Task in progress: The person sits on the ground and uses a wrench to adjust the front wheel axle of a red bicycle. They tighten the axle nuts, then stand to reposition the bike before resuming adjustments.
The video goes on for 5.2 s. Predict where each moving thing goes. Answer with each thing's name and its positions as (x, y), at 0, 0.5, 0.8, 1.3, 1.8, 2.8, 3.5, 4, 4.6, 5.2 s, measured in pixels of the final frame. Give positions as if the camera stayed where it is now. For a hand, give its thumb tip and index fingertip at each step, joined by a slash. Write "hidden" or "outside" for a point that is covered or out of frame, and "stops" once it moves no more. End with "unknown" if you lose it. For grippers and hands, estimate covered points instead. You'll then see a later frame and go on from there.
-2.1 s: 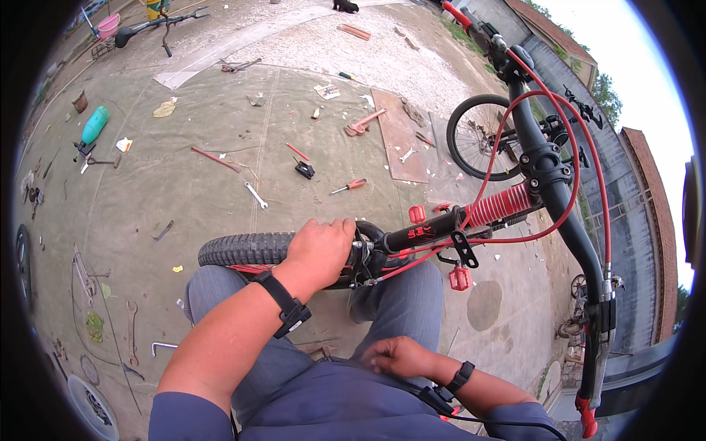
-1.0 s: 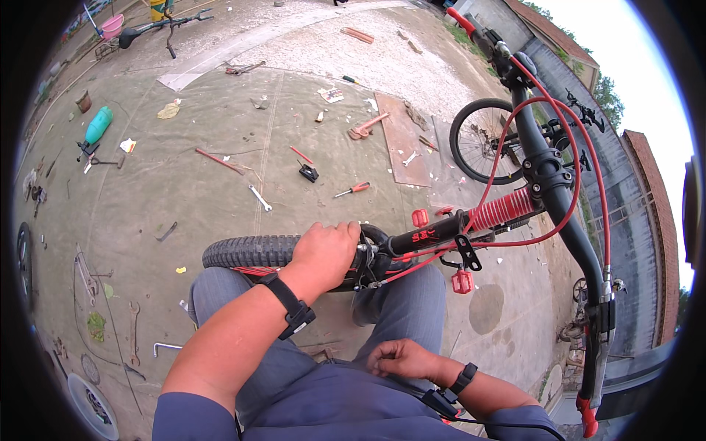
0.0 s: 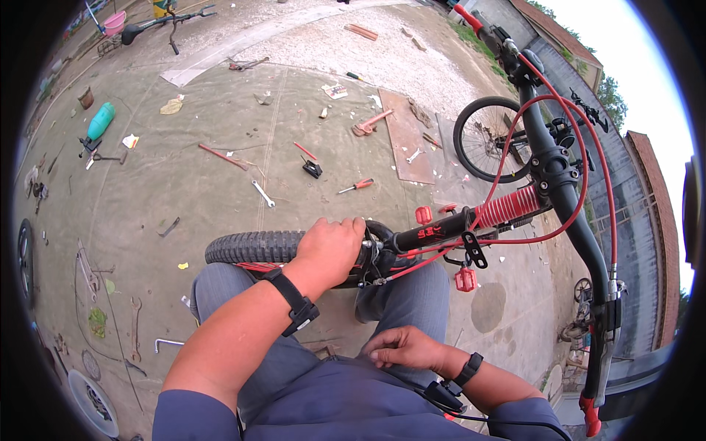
small metal nut: hidden (368, 343) (364, 342) (364, 297) (358, 283) (362, 281) hidden hidden hidden (389, 315)
right hand: (372, 356)/(365, 353) (370, 348)/(363, 340) (369, 345)/(363, 335) (367, 305)/(367, 292) (362, 294)/(362, 282) (362, 292)/(364, 278) (365, 292)/(359, 282) (361, 291)/(358, 278) (363, 293)/(360, 277) (387, 324)/(375, 310)

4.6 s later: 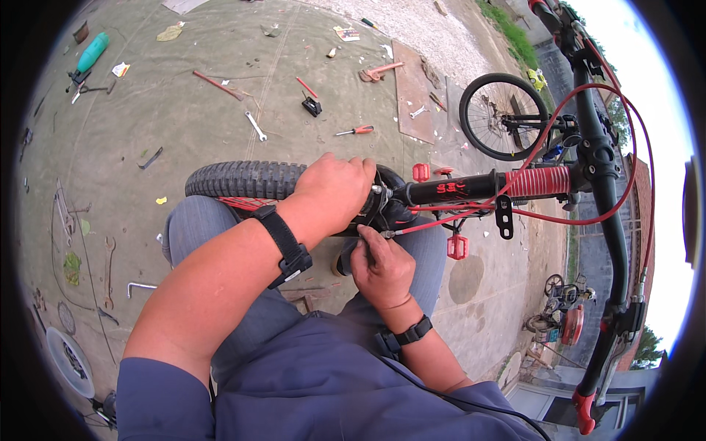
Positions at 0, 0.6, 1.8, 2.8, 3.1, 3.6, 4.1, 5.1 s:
right hand: (359, 245)/(360, 226) (383, 283)/(372, 266) (377, 247)/(364, 240) (362, 247)/(361, 240) (363, 248)/(362, 242) (362, 245)/(362, 241) stops

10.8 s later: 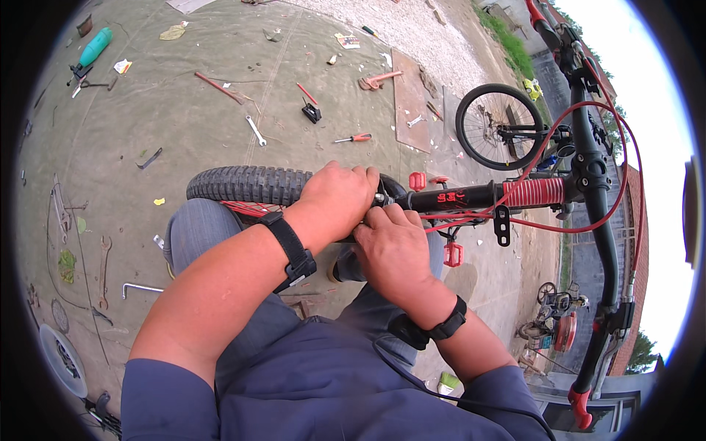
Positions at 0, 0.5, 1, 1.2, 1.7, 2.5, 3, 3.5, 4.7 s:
red and black bicycle: (451, 198) (452, 198) (452, 197) (446, 195) (441, 195) (433, 193) stops
left hand: (352, 204)/(361, 178) (352, 204)/(362, 177) (351, 199)/(359, 180) (343, 204)/(358, 176) (337, 216)/(358, 169) (339, 215)/(357, 171) (337, 220)/(358, 168) (335, 221)/(359, 167) (349, 243)/(343, 238)
right hand: (367, 243)/(368, 241) (365, 244)/(369, 244) (362, 240)/(365, 235) (365, 271)/(363, 263) (356, 258)/(350, 245) (344, 246)/(340, 248) (344, 250)/(342, 246) (348, 248)/(346, 241) (348, 251)/(348, 245)

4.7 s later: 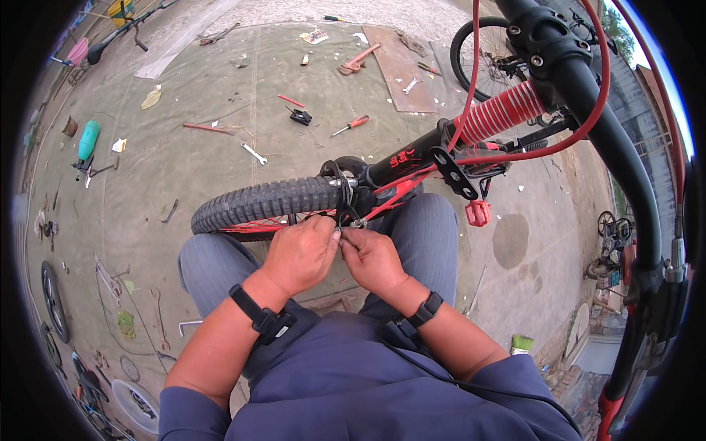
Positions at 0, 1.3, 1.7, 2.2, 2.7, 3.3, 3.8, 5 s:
left hand: (335, 236)/(328, 233) (320, 218)/(324, 149) (320, 219)/(324, 160) (319, 219)/(324, 162) (315, 232)/(311, 218) (337, 233)/(326, 233) (336, 235)/(325, 235) (339, 232)/(332, 247)

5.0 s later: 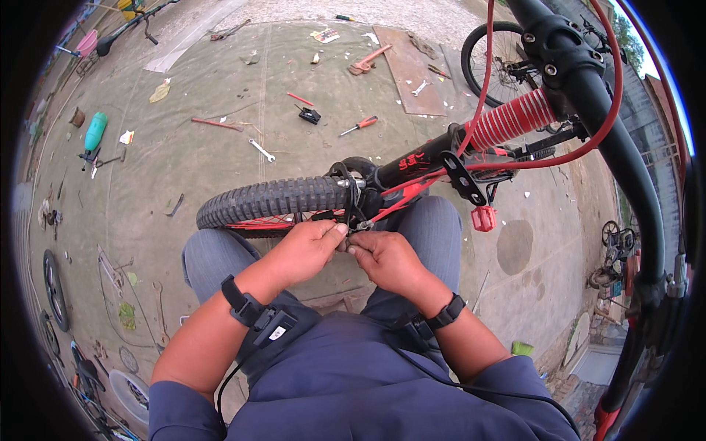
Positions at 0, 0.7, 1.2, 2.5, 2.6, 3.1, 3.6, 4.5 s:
small metal nut: (349, 232) (349, 233) (345, 230) (364, 226) (370, 227) (383, 221) (385, 221) (367, 223)
left hand: (345, 232)/(337, 248) (343, 238)/(331, 239) (320, 247)/(307, 253) (184, 299)/(197, 304) (202, 314)/(214, 319) (254, 344)/(262, 350) (258, 343)/(266, 349) (227, 325)/(234, 329)
right hand: (352, 251)/(352, 247) (353, 248)/(353, 246) (347, 251)/(345, 248) (362, 237)/(361, 237) (362, 236)/(363, 235) (376, 227)/(376, 235) (375, 231)/(377, 238) (378, 267)/(376, 269)

